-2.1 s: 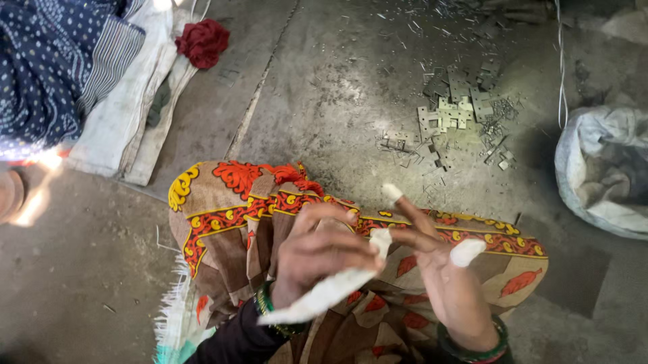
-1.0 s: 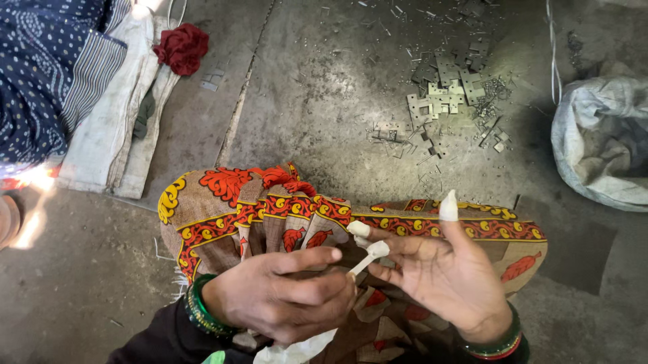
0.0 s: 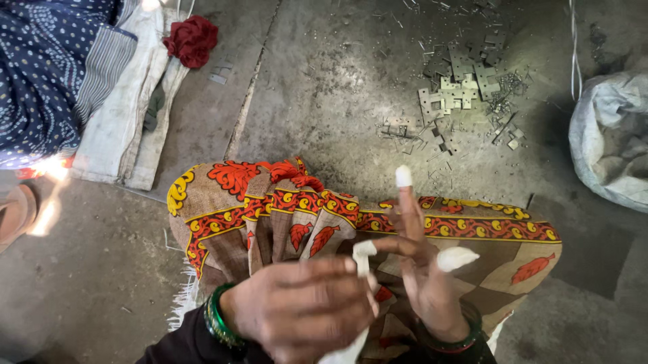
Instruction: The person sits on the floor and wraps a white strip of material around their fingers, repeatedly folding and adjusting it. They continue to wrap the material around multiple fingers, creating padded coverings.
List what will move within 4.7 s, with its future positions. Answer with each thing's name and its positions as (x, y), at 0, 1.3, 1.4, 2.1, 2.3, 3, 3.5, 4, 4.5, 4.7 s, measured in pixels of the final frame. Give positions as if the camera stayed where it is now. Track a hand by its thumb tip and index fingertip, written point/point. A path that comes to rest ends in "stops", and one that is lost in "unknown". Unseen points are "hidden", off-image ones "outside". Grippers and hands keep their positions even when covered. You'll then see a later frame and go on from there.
white tape strip: (356, 329) (346, 316) (337, 286) (357, 245) (370, 244) (345, 245) (349, 227) (338, 264) (419, 198) (415, 212)
left hand: (338, 330)/(362, 312) (360, 274)/(373, 256) (363, 255)/(368, 235) (324, 228)/(320, 205) (374, 268)/(379, 231) (349, 222)/(338, 213) (361, 244)/(328, 173) (340, 234)/(339, 191) (364, 248)/(360, 223) (359, 248)/(358, 232)
right hand: (453, 241)/(377, 233) (429, 270)/(375, 257) (421, 287)/(368, 263) (460, 223)/(384, 237) (450, 218)/(379, 230) (396, 244)/(357, 228) (417, 224)/(363, 224) (368, 241)/(360, 229) (394, 225)/(378, 212) (382, 245)/(366, 224)

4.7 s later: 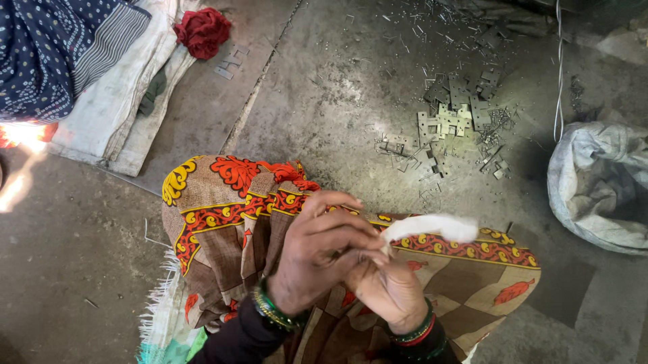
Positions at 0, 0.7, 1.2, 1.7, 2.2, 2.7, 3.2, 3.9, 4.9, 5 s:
white tape strip: (427, 224) (366, 281) (360, 302) (350, 221) (377, 213) (376, 217) (374, 220) (413, 266) (377, 256) (378, 256)
left hand: (373, 254)/(376, 237) (365, 262)/(378, 253) (370, 277)/(374, 265) (371, 248)/(375, 247) (374, 251)/(384, 234) (384, 236)/(381, 229) (371, 235)/(368, 183) (361, 248)/(379, 228) (355, 250)/(375, 229) (358, 261)/(375, 231)
right hand: (389, 254)/(374, 232) (397, 261)/(379, 243) (400, 274)/(377, 258) (381, 281)/(381, 263) (435, 231)/(391, 220) (432, 247)/(380, 231) (442, 217)/(384, 221) (442, 221)/(401, 234) (442, 222)/(375, 242) (441, 223)/(375, 236)

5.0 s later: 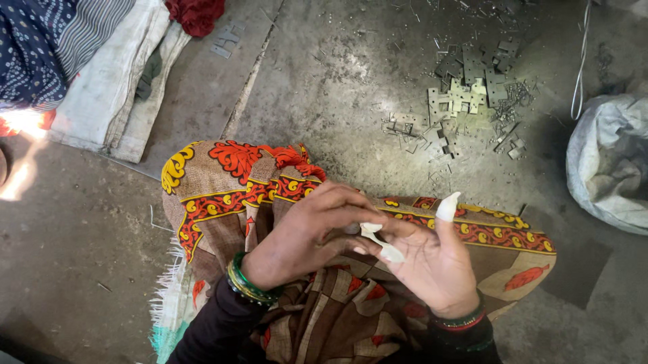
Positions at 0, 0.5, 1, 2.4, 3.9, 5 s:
white tape strip: (382, 244) (370, 237) (356, 221) (358, 215) (359, 184) (328, 174)
left hand: (360, 249)/(378, 218) (362, 246)/(364, 231) (362, 236)/(358, 224) (361, 226)/(357, 206) (375, 248)/(371, 190) (377, 238)/(339, 167)
right hand: (450, 207)/(379, 222) (414, 247)/(368, 230) (366, 248)/(369, 230) (362, 244)/(370, 229) (424, 217)/(380, 229) (438, 232)/(363, 213)

